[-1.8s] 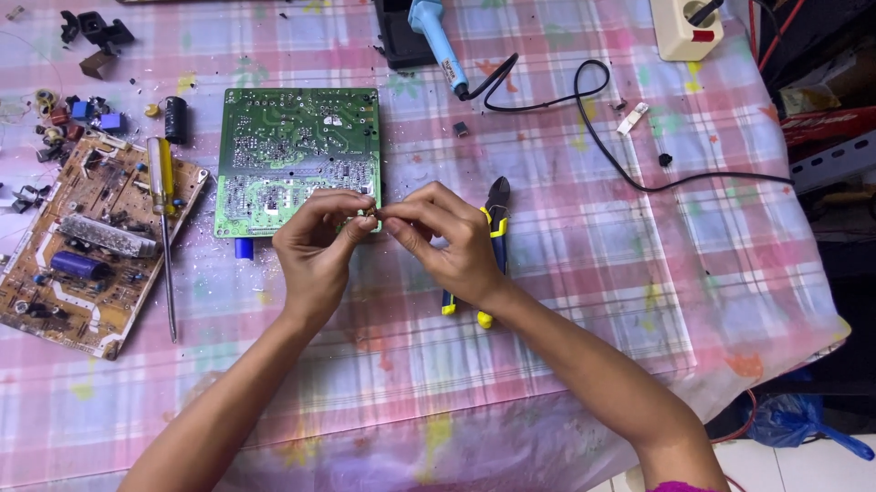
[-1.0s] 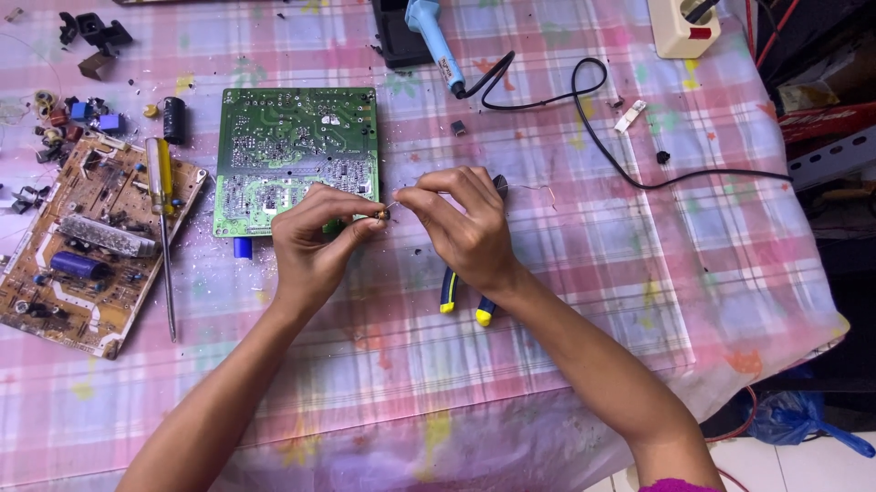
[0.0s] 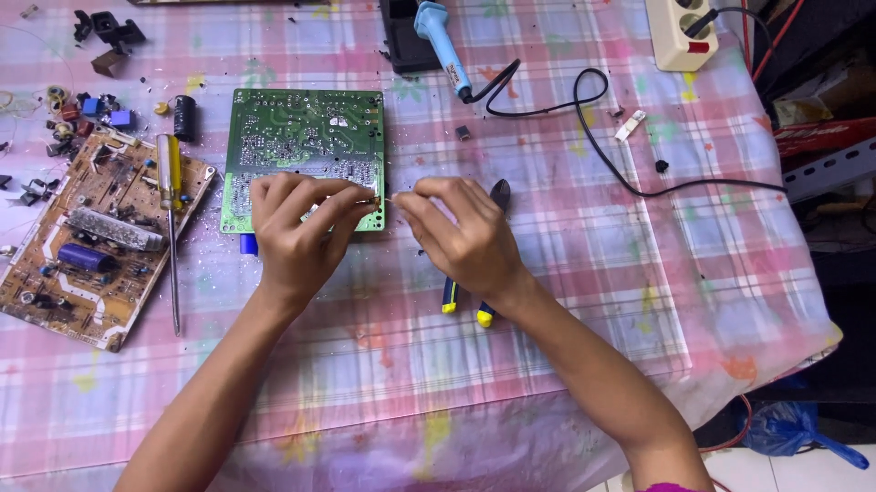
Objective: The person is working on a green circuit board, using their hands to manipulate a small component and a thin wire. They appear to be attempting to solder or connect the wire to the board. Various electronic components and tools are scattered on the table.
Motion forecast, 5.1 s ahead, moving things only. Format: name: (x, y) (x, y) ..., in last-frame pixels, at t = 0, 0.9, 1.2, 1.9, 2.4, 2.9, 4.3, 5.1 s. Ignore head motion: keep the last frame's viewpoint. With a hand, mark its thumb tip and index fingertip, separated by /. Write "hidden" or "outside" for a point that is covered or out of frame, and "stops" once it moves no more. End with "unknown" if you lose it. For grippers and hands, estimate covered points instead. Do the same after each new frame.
small brown inductor core: (375, 201) (375, 205) (391, 227) (401, 226) (377, 210) (373, 218) (391, 230) (354, 199)
thin copper wire: (389, 200) (390, 211) (400, 229) (411, 211) (388, 221) (388, 226) (406, 206) (379, 212)
left hand: (368, 194)/(370, 189) (378, 208)/(375, 200) (392, 225)/(390, 215) (405, 231)/(402, 222) (380, 211)/(376, 199) (380, 218)/(377, 209) (390, 229)/(388, 220) (360, 201)/(356, 190)
right hand: (404, 203)/(399, 199) (397, 229)/(398, 209) (396, 238)/(379, 239) (419, 199)/(410, 201) (396, 226)/(399, 224) (387, 228)/(398, 238) (417, 194)/(420, 190) (388, 215)/(389, 218)

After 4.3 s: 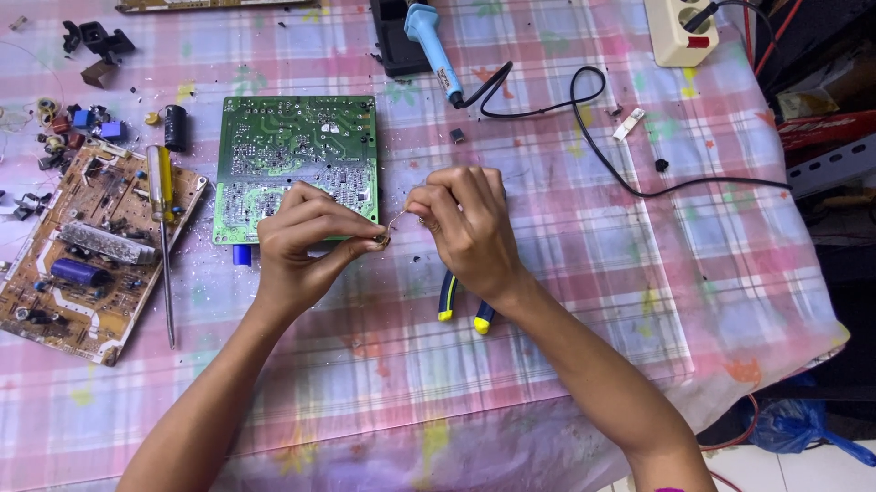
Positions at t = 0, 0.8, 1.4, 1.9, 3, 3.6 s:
small brown inductor core: (383, 241) (346, 208) (372, 222) (331, 207) (427, 221) (427, 221)
thin copper wire: (398, 216) (371, 222) (401, 206) (369, 232) (441, 155) (457, 155)
left hand: (382, 239)/(379, 231) (353, 210)/(348, 199) (373, 224)/(368, 214) (335, 208)/(330, 199) (271, 154)/(260, 146) (216, 139)/(193, 138)
right hand: (408, 204)/(413, 199) (380, 226)/(381, 229) (426, 194)/(422, 198) (386, 233)/(386, 240) (455, 156)/(446, 149) (472, 166)/(459, 151)

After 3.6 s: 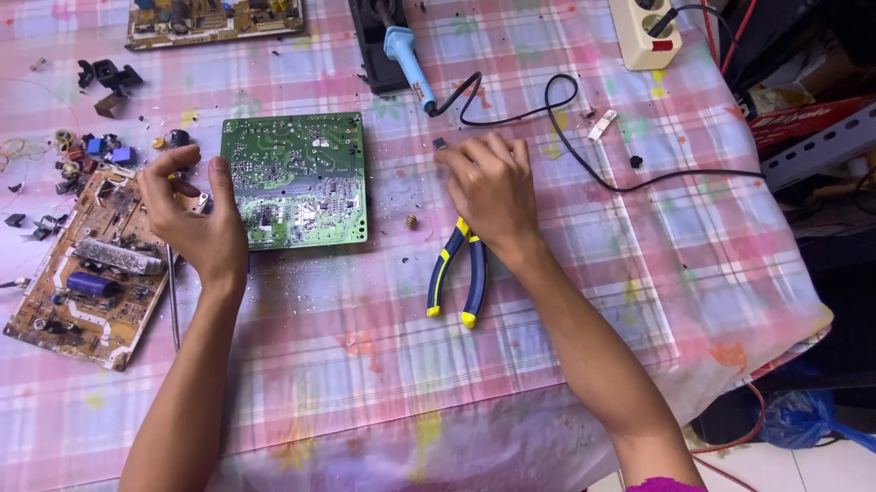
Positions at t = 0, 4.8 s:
left hand: (214, 153)/(194, 154) (152, 117)/(157, 119)
right hand: (452, 169)/(438, 155) (417, 224)/(422, 189)

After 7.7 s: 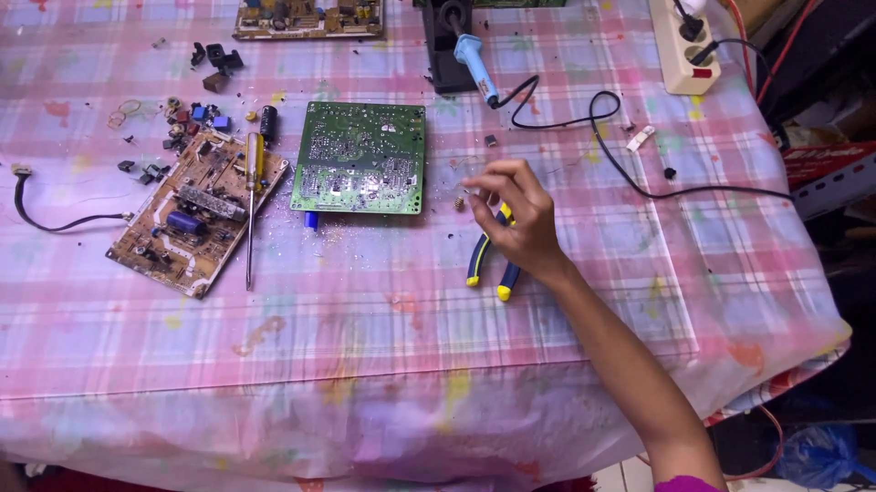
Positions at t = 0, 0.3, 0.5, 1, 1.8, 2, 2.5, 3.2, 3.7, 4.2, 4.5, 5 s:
thin copper wire: (468, 190) (447, 156) (428, 127) (359, 19) (537, 3) outside (489, 89) (578, 14) (496, 85) (519, 32) (531, 38) outside
right hand: (474, 193)/(468, 181) (548, 86)/(596, 14) (523, 44)/outside (670, 10)/(651, 35) outside outside outside outside (493, 55)/(492, 49) (532, 26)/(533, 24) (550, 4)/(549, 2) (493, 33)/(496, 33)

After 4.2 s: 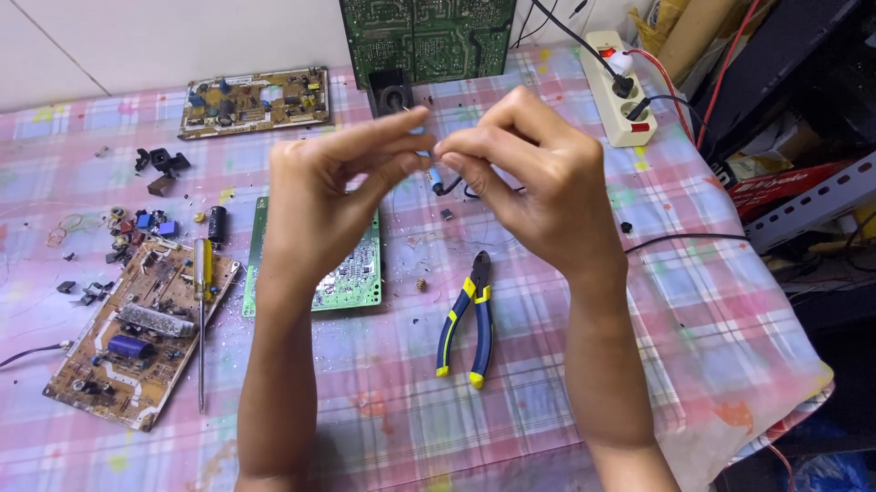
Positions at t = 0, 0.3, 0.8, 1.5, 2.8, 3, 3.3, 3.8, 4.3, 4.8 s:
thin copper wire: (433, 156) (443, 164) (395, 122) (440, 157) (389, 107) (384, 103) (435, 144) (359, 91) (427, 133) (399, 136)
left hand: (427, 164)/(425, 115) (439, 207)/(454, 168) (408, 166)/(405, 98) (430, 222)/(451, 167) (403, 124)/(397, 79) (389, 113)/(386, 78) (431, 172)/(446, 142) (372, 118)/(374, 70) (416, 153)/(430, 125) (398, 162)/(406, 126)
right hand: (442, 152)/(444, 149) (453, 138)/(454, 132) (405, 162)/(411, 156) (453, 134)/(450, 132) (408, 161)/(398, 162) (417, 157)/(407, 140) (444, 116)/(440, 125) (400, 153)/(382, 150) (442, 135)/(441, 131) (413, 159)/(399, 167)

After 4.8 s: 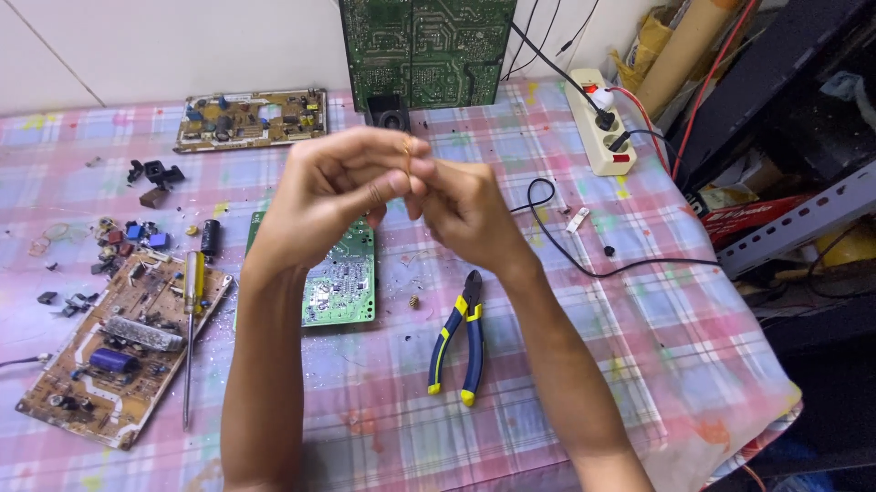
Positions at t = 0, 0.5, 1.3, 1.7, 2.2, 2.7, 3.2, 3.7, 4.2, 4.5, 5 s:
thin copper wire: (409, 160) (429, 156) (421, 184) (395, 139) (411, 147) (445, 179) (433, 171) (414, 130) (446, 169) (425, 140) (426, 151)
left hand: (409, 184)/(417, 151) (423, 178)/(431, 150) (414, 213)/(430, 189) (403, 174)/(408, 120) (405, 178)/(415, 147) (437, 213)/(458, 186) (426, 187)/(439, 185) (417, 158)/(427, 123) (447, 188)/(447, 182) (423, 167)/(437, 143) (432, 186)/(434, 154)
right hand: (420, 181)/(406, 189) (441, 166)/(439, 163) (431, 165)/(429, 161) (409, 184)/(385, 159) (447, 160)/(445, 159) (480, 125)/(467, 130) (465, 128)/(454, 132) (445, 168)/(445, 161) (457, 142)/(453, 144) (445, 152)/(430, 164) (449, 178)/(456, 174)

